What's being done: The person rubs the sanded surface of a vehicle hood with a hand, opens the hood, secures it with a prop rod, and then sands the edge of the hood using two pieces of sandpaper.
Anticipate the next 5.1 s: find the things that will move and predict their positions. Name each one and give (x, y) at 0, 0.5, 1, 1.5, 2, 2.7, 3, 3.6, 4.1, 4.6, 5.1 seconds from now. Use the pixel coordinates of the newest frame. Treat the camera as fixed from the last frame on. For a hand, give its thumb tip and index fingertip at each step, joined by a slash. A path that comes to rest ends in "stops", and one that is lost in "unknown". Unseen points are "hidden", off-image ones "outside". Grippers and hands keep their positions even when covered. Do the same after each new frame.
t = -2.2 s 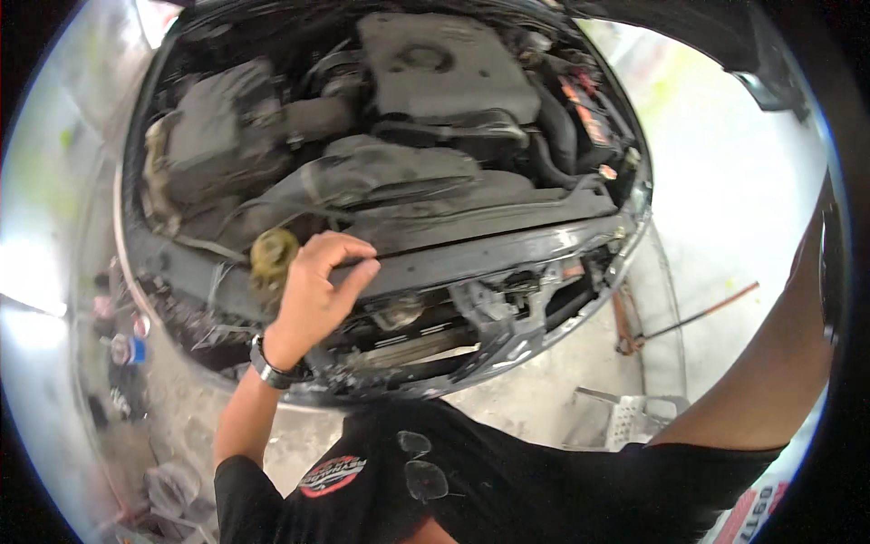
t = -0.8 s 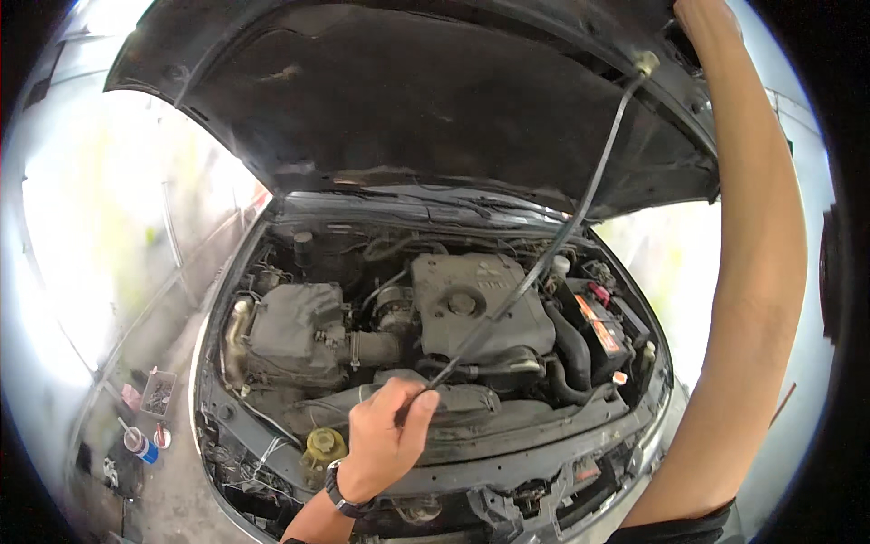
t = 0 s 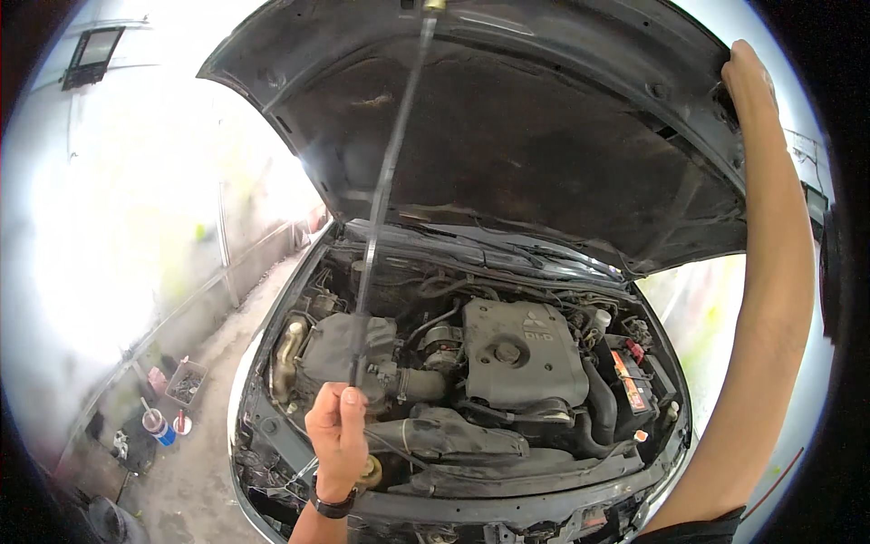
dark car hood: (503, 129) (504, 132) (510, 134) (535, 137) (468, 125) (263, 143) (263, 143) (454, 128) (461, 133) (471, 126) (495, 137)
black hood prop rod: (372, 245) (353, 254) (352, 272) (344, 298) (357, 312) (348, 303) stops
left hand: (350, 389)/(360, 403) (338, 379)/(349, 396) (338, 374)/(350, 389) (332, 372)/(352, 389) (365, 430)/(378, 408) (341, 414)/(346, 402) (239, 184)/(242, 176) outside (200, 85)/(195, 81) (249, 82)/(260, 70) outside
right hand: (740, 54)/(763, 99) (738, 48)/(765, 105) (729, 49)/(756, 112) (718, 53)/(773, 85) (577, 18)/outside unknown

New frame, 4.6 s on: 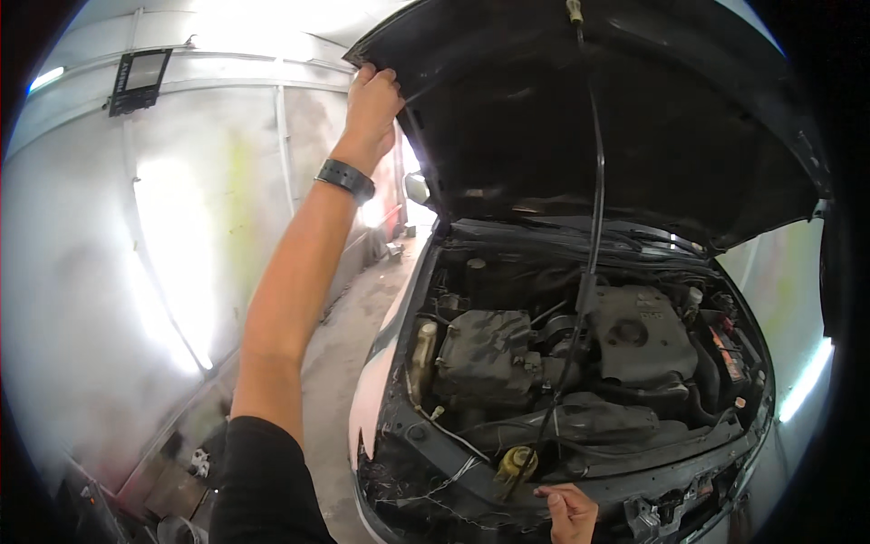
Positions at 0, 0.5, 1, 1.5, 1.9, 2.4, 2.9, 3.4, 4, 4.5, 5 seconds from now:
dark car hood: (598, 116) (638, 126) (631, 125) (608, 133) (582, 124) (582, 124) (582, 124) (582, 118) (579, 270) stops
left hand: (390, 70)/(389, 61) outside outside outside (399, 4)/outside (341, 85)/(321, 82) (468, 61)/(408, 46) (384, 76)/(393, 76) (362, 253)/(362, 232) (384, 404)/(370, 382) (360, 538)/(347, 522)
right hand: (554, 495)/(544, 494) (574, 512)/(564, 511) (567, 493)/(559, 492) (566, 480)/(553, 479) (562, 479)/(548, 480) (556, 487)/(548, 484) (556, 512)/(550, 508) (544, 516)/(539, 509) (537, 521)/(532, 516) (515, 517)/(511, 511) (503, 521)/(499, 514)

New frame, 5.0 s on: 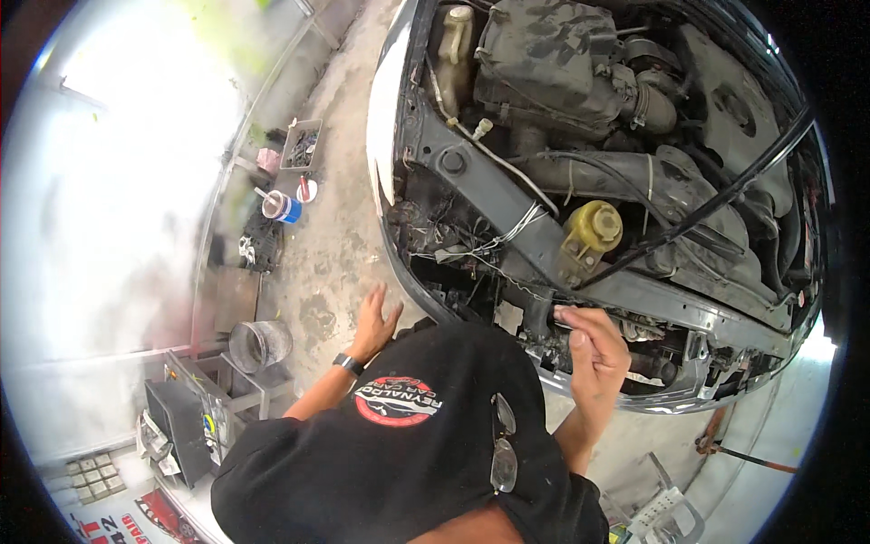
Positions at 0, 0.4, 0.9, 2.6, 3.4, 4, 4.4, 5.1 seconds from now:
gray sandpaper sheet: hidden hidden hidden (251, 407) (263, 320) (300, 274) (286, 242) (325, 230)
left hand: (399, 305)/(383, 285) (400, 365)/(416, 368) (369, 404)/(379, 402) (254, 413)/(254, 410) (261, 331)/(268, 325) (280, 282)/(289, 272) (266, 256)/(271, 241) (304, 237)/(319, 216)
right hand: (573, 329)/(568, 313) (518, 323)/(505, 303) (362, 342)/(358, 335) (196, 405)/(194, 398) (198, 527)/(190, 521) (166, 541)/outside (149, 509)/(112, 495) (337, 264)/(338, 271)

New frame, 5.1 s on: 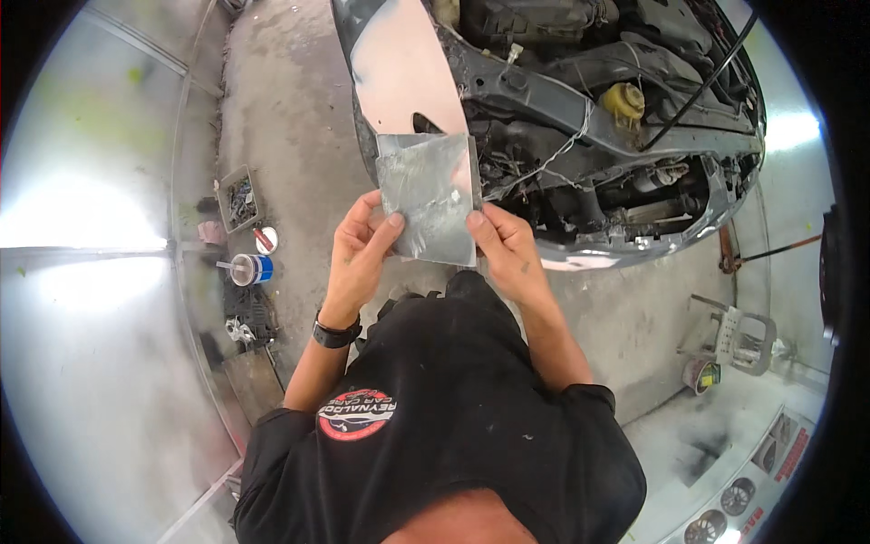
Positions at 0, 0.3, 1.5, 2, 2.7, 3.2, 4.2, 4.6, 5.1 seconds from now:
gray sandpaper sheet: (424, 197) (408, 172) (374, 224) (371, 241) (373, 240) (374, 242) (375, 255) stops
gray sandpaper sheet: hidden (493, 147) (498, 178) (478, 163) (475, 123) (501, 189) (515, 185) (512, 139) (505, 156)
left hand: (399, 218)/(399, 191) (381, 189)/(386, 181) (373, 225)/(377, 228) (370, 242)/(370, 246) (372, 240)/(372, 244) (367, 242)/(371, 243) (370, 256)/(370, 253) stops
right hand: (467, 223)/(458, 236) (524, 177)/(505, 194) (519, 207)/(509, 176) (494, 202)/(487, 161) (494, 163)/(490, 120) (521, 199)/(498, 179) (534, 203)/(514, 186) (527, 148)/(520, 130) (524, 168)/(517, 155)

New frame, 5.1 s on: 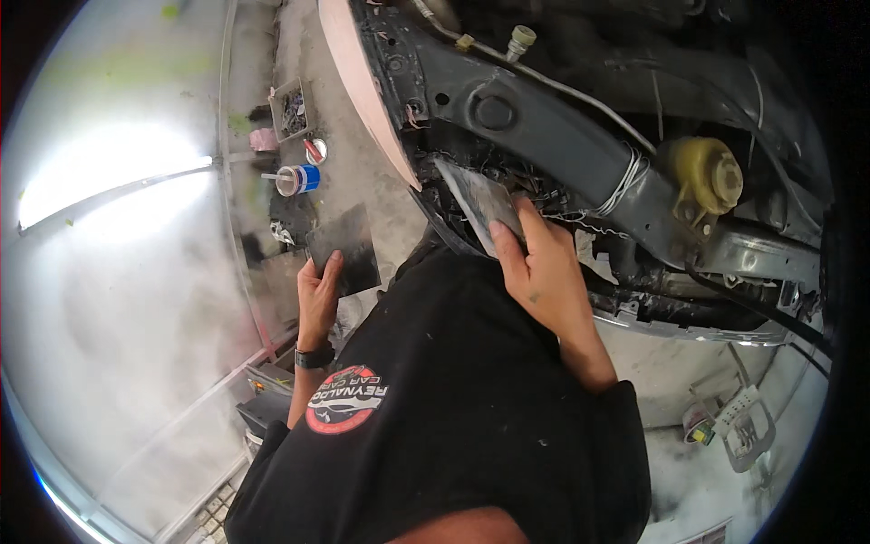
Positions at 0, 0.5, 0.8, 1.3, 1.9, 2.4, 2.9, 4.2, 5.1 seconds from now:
gray sandpaper sheet: (343, 253) (348, 250) (345, 250) (345, 247) (352, 239) (352, 233) (328, 232) (338, 102) (357, 91)
gray sandpaper sheet: (477, 203) (426, 197) (430, 177) (399, 147) (386, 133) (401, 131) (423, 136) (374, 51) (360, 31)
left hand: (336, 254)/(343, 247) (341, 251)/(352, 247) (337, 254)/(345, 246) (336, 250)/(343, 242) (343, 240)/(350, 239) (345, 236)/(350, 235) (301, 224)/(319, 220) (318, 87)/(327, 85) (337, 80)/(351, 82)
right hand: (496, 229)/(500, 201) (451, 245)/(437, 191) (446, 229)/(437, 170) (424, 200)/(417, 131) (416, 190)/(408, 117) (429, 174)/(418, 114) (438, 170)/(442, 133) (384, 78)/(387, 34) (358, 39)/(365, 13)

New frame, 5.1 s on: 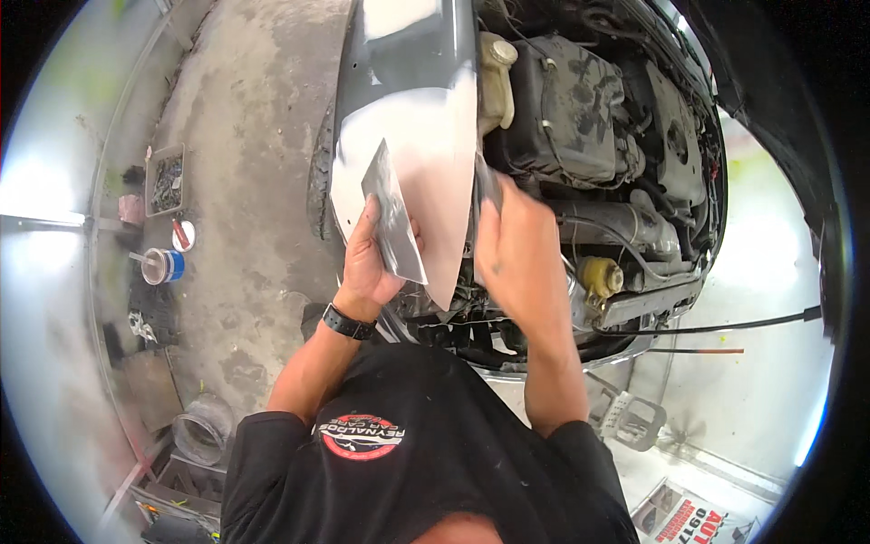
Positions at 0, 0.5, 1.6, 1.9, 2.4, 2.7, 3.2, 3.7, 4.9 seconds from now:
gray sandpaper sheet: (393, 214) (390, 212) (474, 374) (491, 365) (482, 363) (488, 371) (475, 389) (481, 384) (345, 255)
gray sandpaper sheet: (485, 190) (490, 92) (478, 364) (484, 350) (483, 350) (482, 356) (479, 375) (483, 368) (453, 320)
left hand: (367, 194)/(392, 205) (365, 193)/(388, 207) (438, 215)/(425, 146) (435, 86)/(432, 23) (427, 253)/(405, 204) (394, 343)/(361, 292) (390, 367)/(390, 317) (444, 209)/(425, 146) (344, 183)/(373, 204)
right hand: (492, 200)/(487, 174) (492, 103)/(496, 102) (488, 386)/(482, 365) (505, 378)/(504, 359) (502, 382)/(500, 360) (502, 387)/(501, 364) (493, 400)/(485, 381) (497, 399)/(492, 376) (468, 336)/(464, 311)

